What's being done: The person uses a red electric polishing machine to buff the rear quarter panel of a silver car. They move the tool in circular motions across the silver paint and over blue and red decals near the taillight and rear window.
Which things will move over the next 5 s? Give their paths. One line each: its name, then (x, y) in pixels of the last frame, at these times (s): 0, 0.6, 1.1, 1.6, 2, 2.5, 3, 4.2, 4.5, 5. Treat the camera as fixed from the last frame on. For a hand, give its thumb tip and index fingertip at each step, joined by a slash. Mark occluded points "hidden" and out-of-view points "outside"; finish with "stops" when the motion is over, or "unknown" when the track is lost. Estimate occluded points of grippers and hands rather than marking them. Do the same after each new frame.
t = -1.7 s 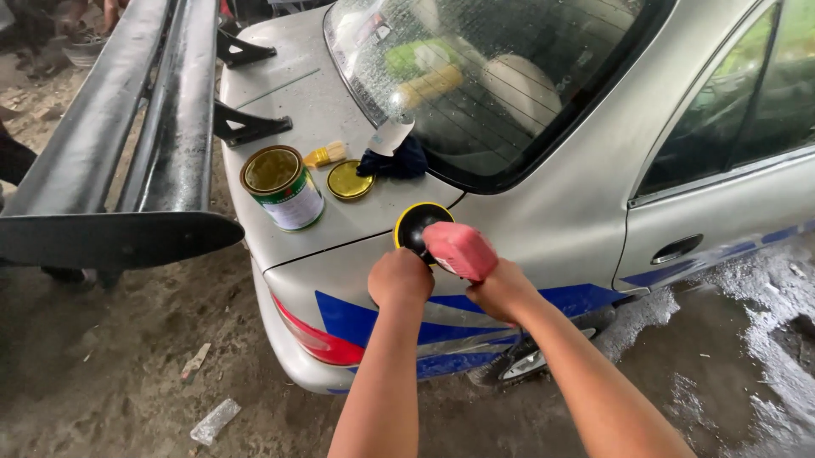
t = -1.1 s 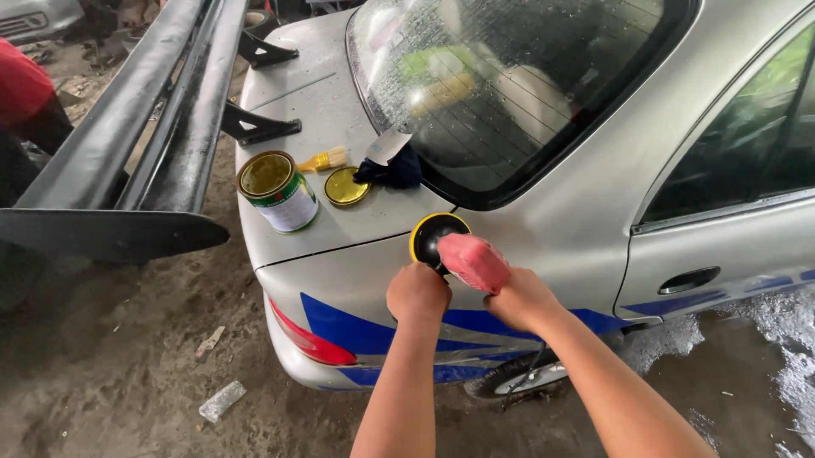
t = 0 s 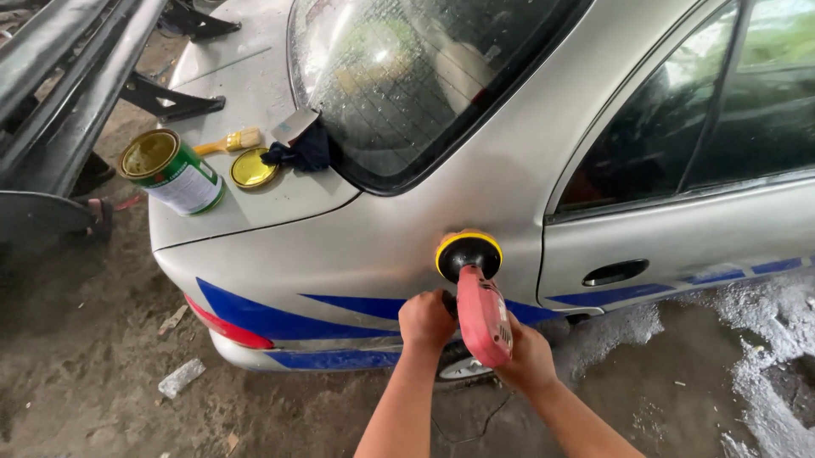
red electric polisher: (479, 299) (375, 262) (292, 277) (249, 286) (349, 266) (376, 268) (242, 280) (429, 258) (412, 258) (270, 262)
left hand: (448, 308)/(443, 314) (342, 279)/(340, 295) (267, 301)/(263, 314) (234, 314)/(234, 324) (319, 288)/(318, 302) (332, 287)/(337, 298) (216, 306)/(223, 314) (398, 280)/(397, 293) (378, 282)/(378, 292) (244, 287)/(252, 298)
right hand: (491, 347)/(493, 308) (382, 304)/(400, 288) (289, 320)/(312, 303) (251, 324)/(275, 311) (364, 315)/(375, 296) (397, 318)/(405, 309) (252, 317)/(265, 312) (448, 295)/(453, 289) (432, 295)/(437, 296) (284, 298)/(302, 302)

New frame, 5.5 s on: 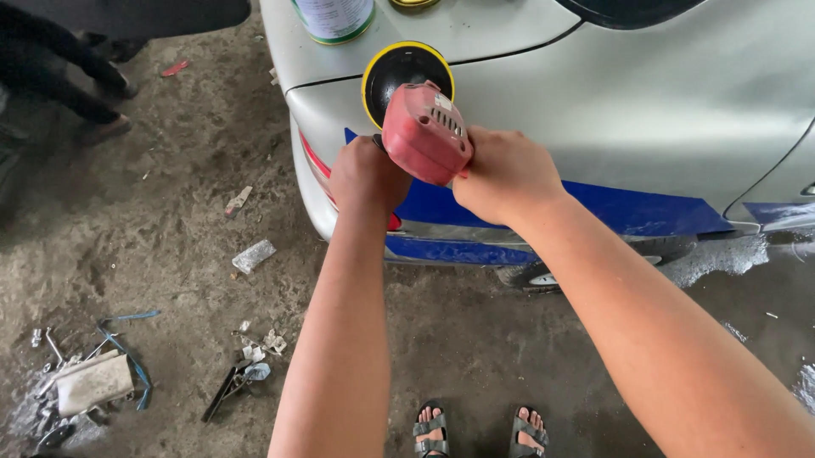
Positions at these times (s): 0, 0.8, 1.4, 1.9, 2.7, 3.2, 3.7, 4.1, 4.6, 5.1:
red electric polisher: (420, 120) (570, 102) (470, 80) (410, 72) (402, 69) (444, 111) (430, 94) (486, 122) (466, 112) (424, 81)
left hand: (384, 164)/(386, 173) (515, 140)/(514, 142) (425, 117)/(426, 127) (372, 111)/(376, 115) (369, 109)/(371, 127) (408, 148)/(399, 165) (392, 143)/(368, 121) (453, 161)/(428, 166) (433, 153)/(409, 154) (394, 136)/(374, 144)
right hand: (452, 163)/(465, 171) (606, 166)/(602, 160) (499, 141)/(500, 147) (438, 131)/(442, 132) (428, 109)/(440, 119) (476, 164)/(488, 124) (448, 147)/(471, 88) (510, 170)/(518, 132) (482, 162)/(501, 141) (445, 126)/(467, 106)

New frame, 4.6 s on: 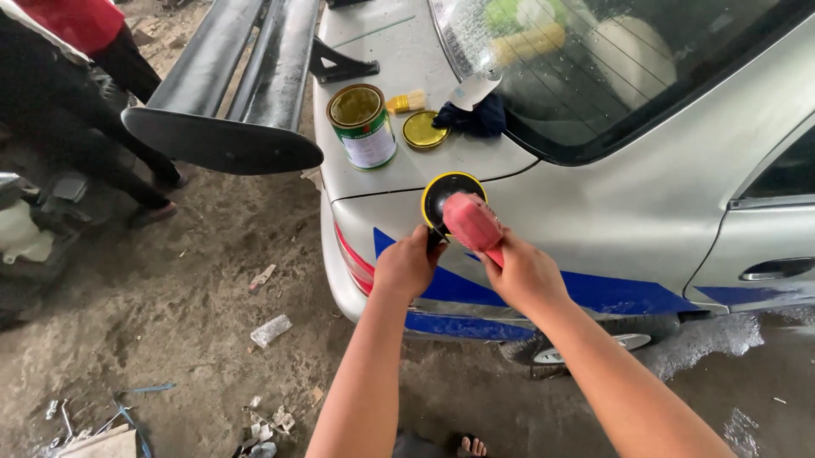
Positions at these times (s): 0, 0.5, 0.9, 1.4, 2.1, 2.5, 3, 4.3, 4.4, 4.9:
red electric polisher: (466, 218) (436, 196) (443, 204) (476, 214) (407, 207) (439, 217) (457, 219) (438, 226) (436, 221) (403, 218)
left hand: (443, 246)/(425, 246) (414, 232)/(398, 238) (414, 232)/(413, 242) (444, 238)/(445, 250) (384, 235)/(378, 238) (410, 239)/(408, 243) (432, 247)/(425, 250) (406, 241)/(406, 246) (402, 239)/(404, 243) (373, 239)/(372, 244)
right hand: (479, 253)/(493, 238) (452, 229)/(467, 215) (459, 237)/(472, 217) (494, 250)/(503, 225) (425, 237)/(435, 217) (451, 251)/(463, 231) (476, 258)/(486, 244) (446, 267)/(456, 251) (443, 264)/(453, 248) (419, 261)/(426, 243)

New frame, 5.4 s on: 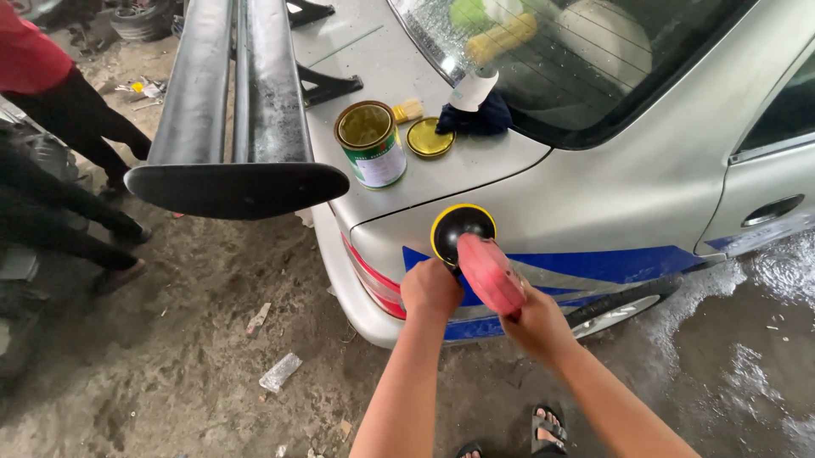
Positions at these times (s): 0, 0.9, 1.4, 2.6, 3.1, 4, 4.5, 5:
red electric polisher: (480, 261) (434, 219) (471, 259) (472, 267) (406, 236) (491, 230) (481, 258) (477, 279)
left hand: (447, 284)/(446, 287) (405, 245)/(403, 251) (439, 284)/(439, 288) (443, 287)/(440, 291) (380, 256)/(382, 265) (460, 244)/(454, 254) (453, 276)/(447, 285) (456, 297)/(450, 305)
right hand: (504, 310)/(502, 284) (464, 259)/(461, 242) (491, 308)/(497, 285) (494, 316)/(498, 295) (438, 280)/(436, 257) (512, 281)/(518, 257) (507, 309)/(508, 286) (505, 328)/(503, 307)

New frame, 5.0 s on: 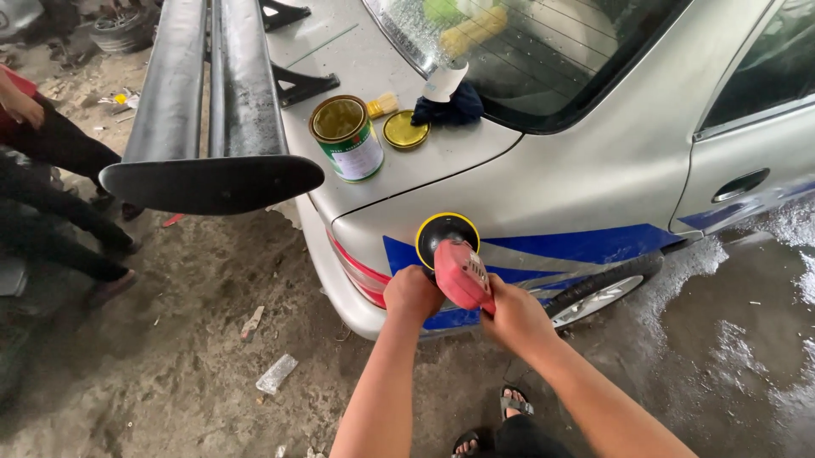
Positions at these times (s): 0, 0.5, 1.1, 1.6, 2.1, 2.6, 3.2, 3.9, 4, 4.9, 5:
red electric polisher: (457, 263) (417, 215) (372, 220) (388, 219) (434, 234) (431, 229) (486, 221) (499, 257) (498, 268) (490, 312) (490, 313)
left hand: (437, 281)/(432, 290) (391, 237)/(394, 244) (352, 247)/(351, 253) (367, 250)/(361, 251) (413, 261)/(410, 267) (417, 255)/(416, 268) (464, 246)/(461, 257) (462, 274)/(460, 282) (466, 278)/(459, 290) (469, 319)/(462, 325) (473, 322)/(464, 330)
right hand: (486, 309)/(483, 289) (450, 252)/(451, 238) (409, 254)/(405, 237) (420, 252)/(422, 239) (470, 263)/(474, 251) (475, 254)/(473, 249) (521, 253)/(517, 231) (523, 291)/(521, 280) (524, 310)/(519, 287) (505, 338)/(511, 314) (509, 341)/(512, 313)

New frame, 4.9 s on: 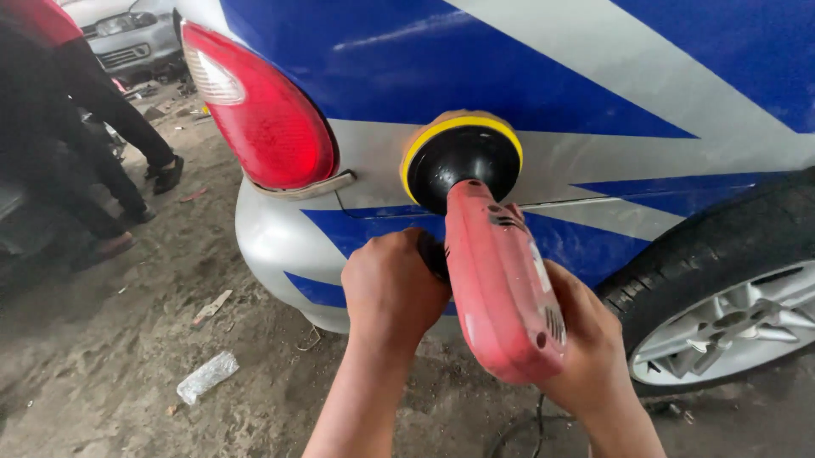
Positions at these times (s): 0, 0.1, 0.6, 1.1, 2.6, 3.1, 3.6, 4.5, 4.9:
red electric polisher: (490, 252) (491, 259) (477, 271) (471, 290) (420, 293) (490, 281) (424, 279) (379, 285) (350, 289)
left hand: (439, 258)/(424, 273) (446, 263)/(426, 284) (391, 314)/(369, 279) (391, 342)/(376, 312) (345, 350)/(336, 309) (406, 352)/(392, 311) (372, 351)/(361, 312) (359, 349)/(353, 316) (340, 350)/(328, 320)
right hand: (522, 323)/(542, 265) (535, 341)/(547, 275) (510, 349)/(533, 299) (515, 351)/(521, 317) (476, 359)/(472, 312) (545, 328)/(560, 325) (498, 320)/(528, 308) (498, 353)/(520, 290) (482, 342)/(491, 286)

